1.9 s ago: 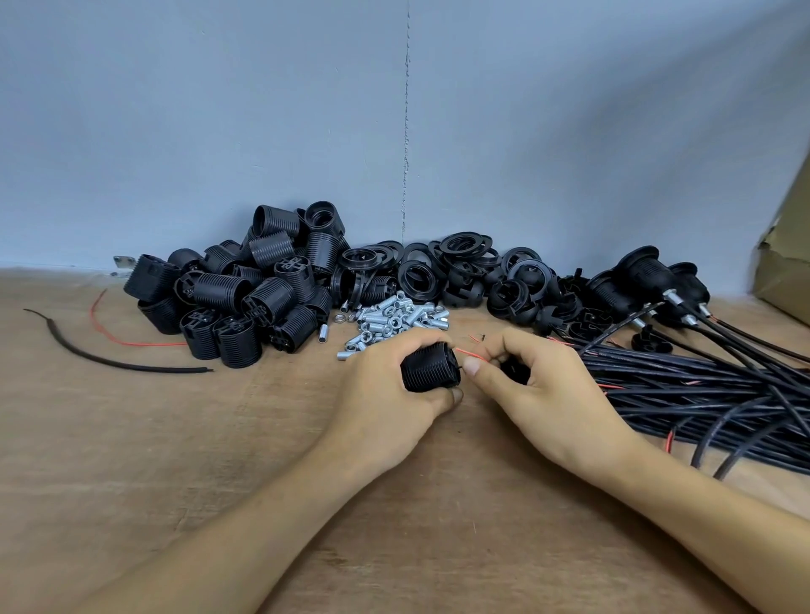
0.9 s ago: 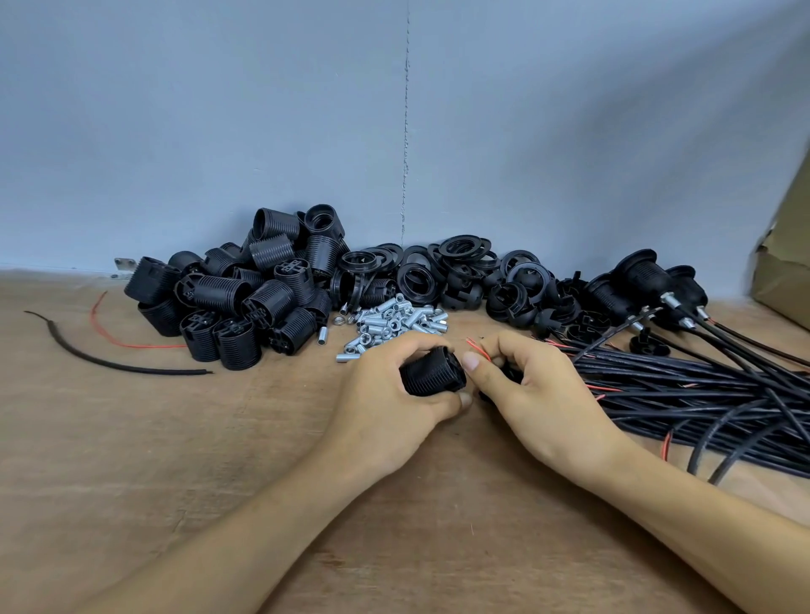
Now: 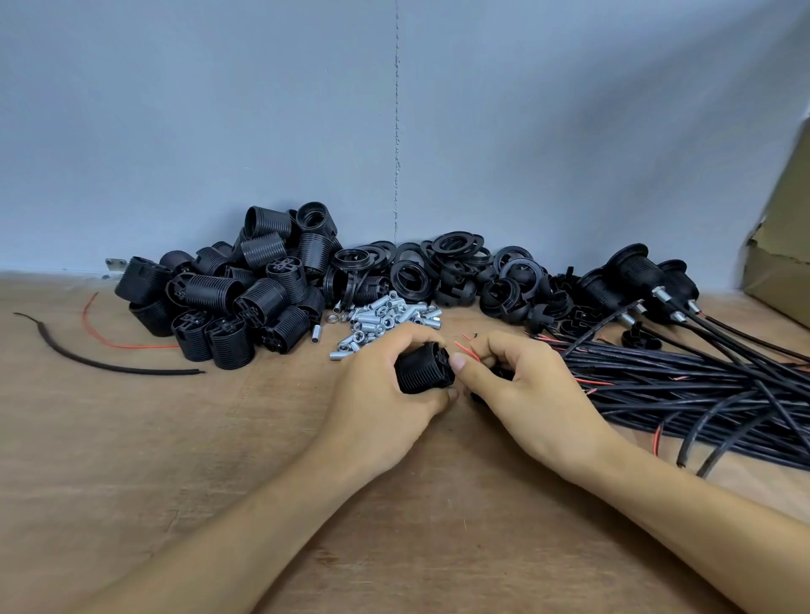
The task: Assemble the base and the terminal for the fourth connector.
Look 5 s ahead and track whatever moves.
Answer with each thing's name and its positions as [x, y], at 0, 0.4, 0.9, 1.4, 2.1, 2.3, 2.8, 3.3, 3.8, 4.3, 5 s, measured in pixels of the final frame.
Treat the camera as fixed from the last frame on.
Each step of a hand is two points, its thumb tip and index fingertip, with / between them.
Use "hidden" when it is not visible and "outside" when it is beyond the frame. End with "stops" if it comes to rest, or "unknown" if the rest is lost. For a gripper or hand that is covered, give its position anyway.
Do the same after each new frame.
black threaded socket housing: [424, 368] [414, 355] [417, 357] [422, 362] [425, 369] [428, 373] [430, 382] [425, 372] [403, 344] [401, 333] [420, 350]
black socket cap with metal stem: [501, 371] [483, 388] [500, 373] [505, 372] [504, 378] [503, 379] [503, 386] [507, 373] [489, 354] [492, 311] [470, 349]
black cable with red and black wires: [471, 352] [443, 347] [440, 355] [442, 359] [441, 364] [443, 367] [448, 367] [451, 367] [453, 340] [457, 310] [527, 351]
left hand: [455, 391]/[452, 350] [438, 372]/[432, 336] [440, 376]/[438, 341] [429, 382]/[443, 358] [429, 383]/[443, 360] [430, 386]/[445, 366] [436, 394]/[448, 373] [438, 389]/[447, 357] [439, 363]/[412, 327] [410, 325]/[416, 309] [438, 350]/[442, 329]
right hand: [452, 355]/[459, 382] [454, 350]/[446, 357] [454, 358]/[451, 370] [457, 362]/[457, 372] [452, 365]/[457, 373] [453, 368]/[459, 376] [451, 376]/[460, 386] [461, 360]/[459, 372] [485, 380]/[478, 339] [493, 328]/[481, 296] [473, 355]/[449, 327]

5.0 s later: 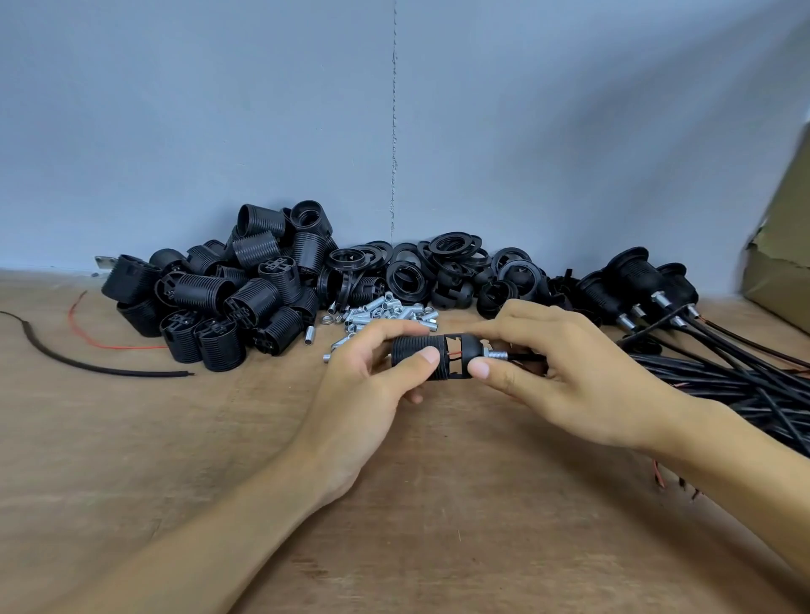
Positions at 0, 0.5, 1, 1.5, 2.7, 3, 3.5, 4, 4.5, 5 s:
black threaded socket housing: [416, 354] [417, 368] [416, 373] [427, 366] [441, 371] [441, 374] [438, 373] [449, 356] [449, 350] [448, 344]
black socket cap with metal stem: [468, 354] [451, 364] [449, 370] [455, 361] [473, 373] [473, 377] [469, 368] [483, 362] [482, 355] [480, 353]
black cable with red and black wires: [526, 357] [504, 382] [502, 398] [651, 362] [686, 345] [687, 343] [674, 350] [689, 358] [684, 356] [676, 358]
black plastic flange ring: [404, 279] [404, 279] [404, 279] [404, 279] [401, 276] [404, 281] [427, 313] [420, 338] [420, 339] [426, 328]
left hand: [434, 356]/[439, 334] [470, 359]/[441, 347] [466, 375]/[445, 358] [479, 369]/[453, 340] [452, 377]/[439, 342] [446, 392]/[434, 334] [397, 316]/[416, 334] [413, 341]/[413, 368] [422, 341]/[423, 370] [415, 339]/[414, 368]
right hand: [471, 361]/[446, 331] [448, 380]/[432, 353] [446, 395]/[428, 365] [466, 383]/[437, 340] [399, 290]/[402, 294] [399, 258]/[400, 263] [444, 364]/[432, 319] [466, 381]/[454, 326] [470, 379]/[458, 326] [463, 361]/[442, 323]

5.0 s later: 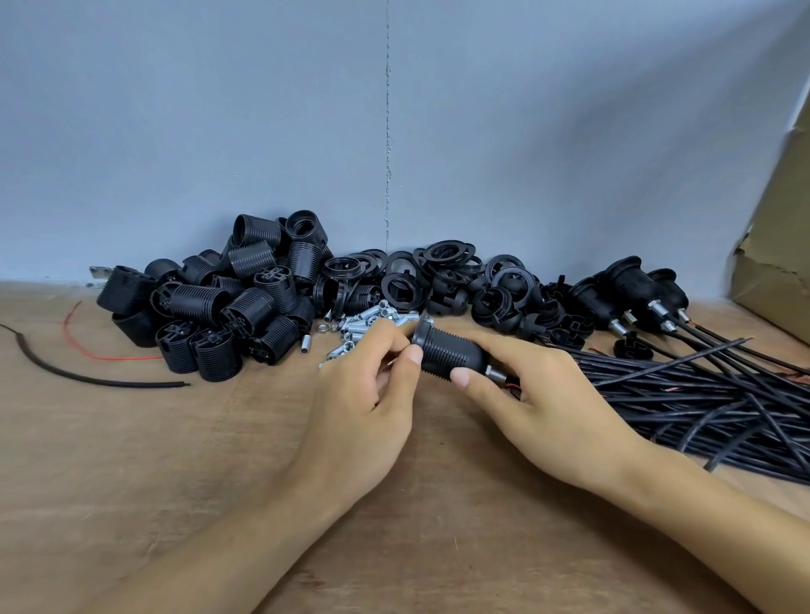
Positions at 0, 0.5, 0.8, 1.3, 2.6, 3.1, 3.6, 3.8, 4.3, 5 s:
black threaded socket housing: [443, 352] [446, 344] [449, 343] [460, 328] [444, 354] [445, 351] [456, 365] [458, 365] [453, 365] [460, 375]
black socket cap with metal stem: [475, 361] [481, 353] [485, 352] [491, 336] [478, 359] [480, 353] [490, 363] [489, 370] [487, 366] [486, 386]
black cable with red and black wires: [664, 365] [666, 363] [669, 364] [683, 361] [681, 367] [683, 364] [682, 363] [682, 364] [678, 366] [668, 372]
black plastic flange ring: [420, 337] [425, 333] [426, 330] [430, 327] [420, 344] [421, 340] [431, 353] [432, 356] [431, 351] [436, 356]
left hand: [410, 348]/[409, 376] [410, 362]/[429, 306] [422, 367]/[436, 312] [437, 355]/[434, 342] [412, 350]/[412, 354] [424, 351]/[416, 367] [426, 382]/[419, 362] [429, 383]/[423, 322] [431, 356]/[440, 326] [442, 372]/[445, 327]
right hand: [458, 369]/[437, 331] [466, 351]/[444, 345] [470, 346]/[448, 344] [474, 340]/[452, 334] [459, 372]/[450, 330] [466, 359]/[445, 326] [477, 356]/[464, 355] [462, 396]/[460, 353] [473, 361]/[456, 346] [469, 364]/[445, 336]

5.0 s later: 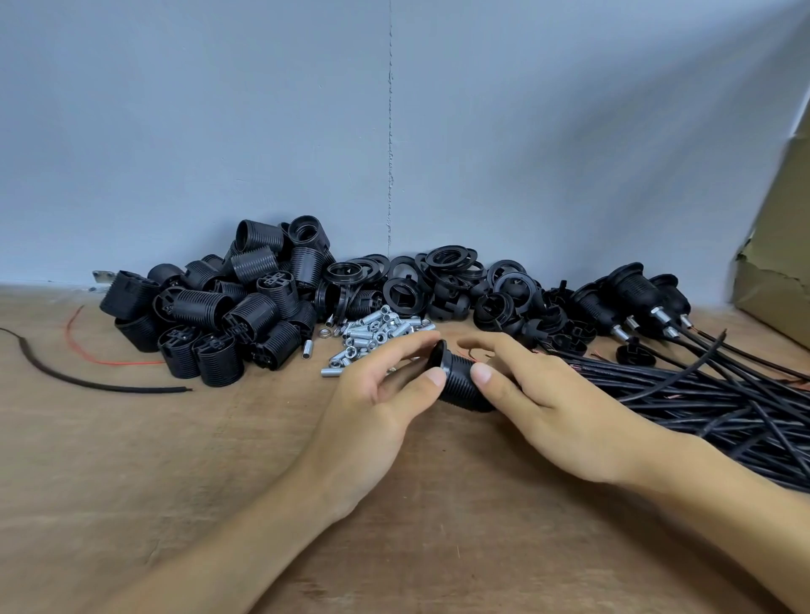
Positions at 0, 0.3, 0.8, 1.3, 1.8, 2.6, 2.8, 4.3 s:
black threaded socket housing: [462, 381] [471, 381] [474, 351] [466, 374] [467, 375] [496, 332] [481, 353] [599, 231]
black socket cap with metal stem: [489, 392] [499, 391] [506, 362] [500, 383] [498, 382] [525, 343] [511, 360] [618, 247]
black cable with red and black wires: [671, 380] [661, 370] [666, 362] [670, 362] [670, 364] [704, 373] [714, 377] [777, 372]
black plastic flange ring: [438, 362] [445, 366] [451, 341] [442, 370] [441, 371] [475, 329] [460, 351] [589, 223]
left hand: [444, 379]/[447, 333] [444, 388]/[453, 337] [427, 377]/[455, 339] [417, 369]/[436, 317] [417, 335]/[432, 314] [426, 337]/[452, 337] [423, 332]/[453, 324] [451, 392]/[471, 385]
right hand: [472, 370]/[448, 342] [457, 411]/[461, 368] [475, 361]/[456, 345] [466, 383]/[444, 344] [461, 393]/[442, 349] [490, 349]/[492, 310] [475, 372]/[467, 328] [615, 263]/[626, 222]

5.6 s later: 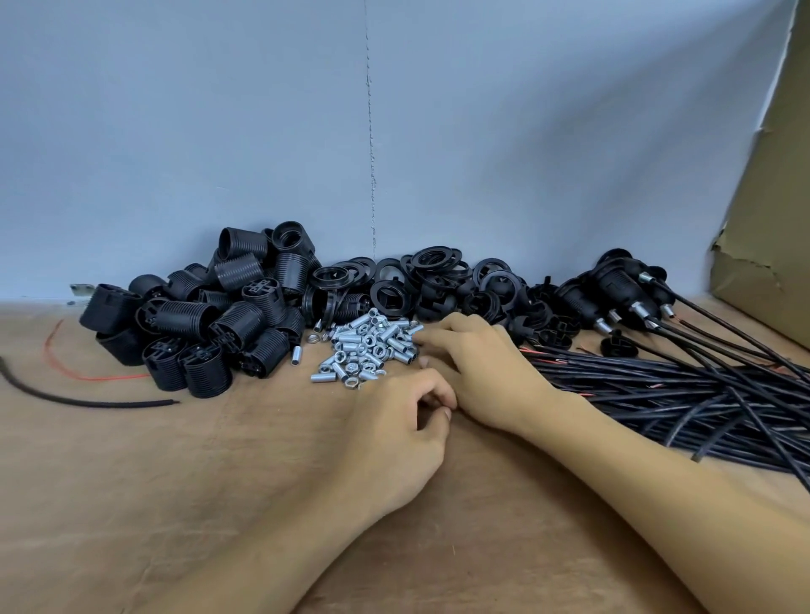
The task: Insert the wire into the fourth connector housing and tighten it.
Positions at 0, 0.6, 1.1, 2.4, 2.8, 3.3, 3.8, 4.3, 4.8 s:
small silver threaded tube: [410, 371] [410, 371] [396, 388] [404, 351] [407, 354] [404, 368] [411, 355] [412, 348] [408, 349]
left hand: [444, 408]/[458, 412] [358, 378]/[348, 361] [369, 375]/[368, 376] [400, 363]/[401, 343] [402, 367]/[399, 350] [406, 379]/[403, 360] [407, 367]/[405, 348] [398, 354]/[408, 349] [398, 356]/[405, 346]
right hand: [422, 352]/[410, 331] [391, 395]/[374, 360] [396, 393]/[392, 380] [414, 352]/[411, 348] [417, 356]/[414, 351] [406, 364]/[417, 372] [418, 346]/[419, 358] [417, 353]/[412, 345] [415, 346]/[412, 349]

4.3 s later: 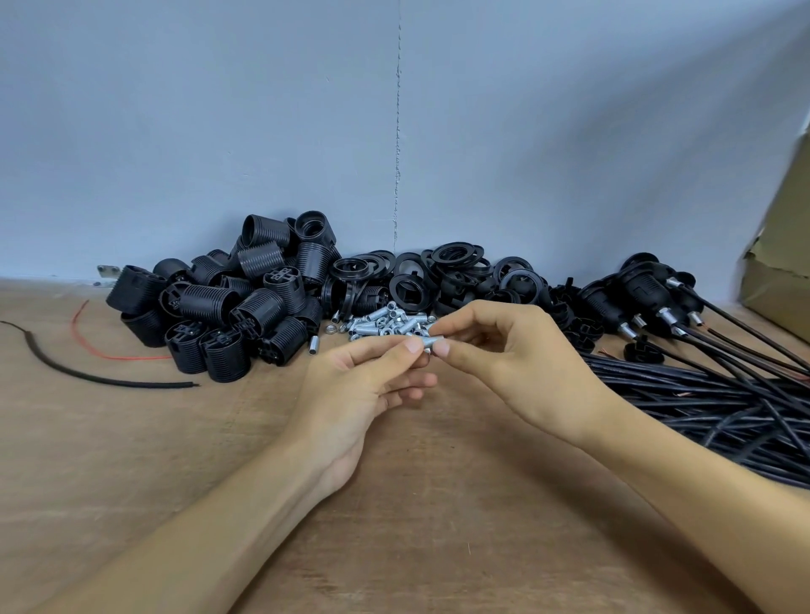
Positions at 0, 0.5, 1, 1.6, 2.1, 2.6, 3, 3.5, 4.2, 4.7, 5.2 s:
left hand: [418, 347]/[427, 343] [418, 349]/[424, 340] [417, 341]/[429, 342] [419, 334]/[434, 350] [416, 333]/[427, 351] [416, 335]/[429, 353] [424, 350]/[433, 350] [420, 330]/[435, 360] [416, 352]/[423, 342] [412, 352]/[423, 343] [417, 360]/[420, 337]

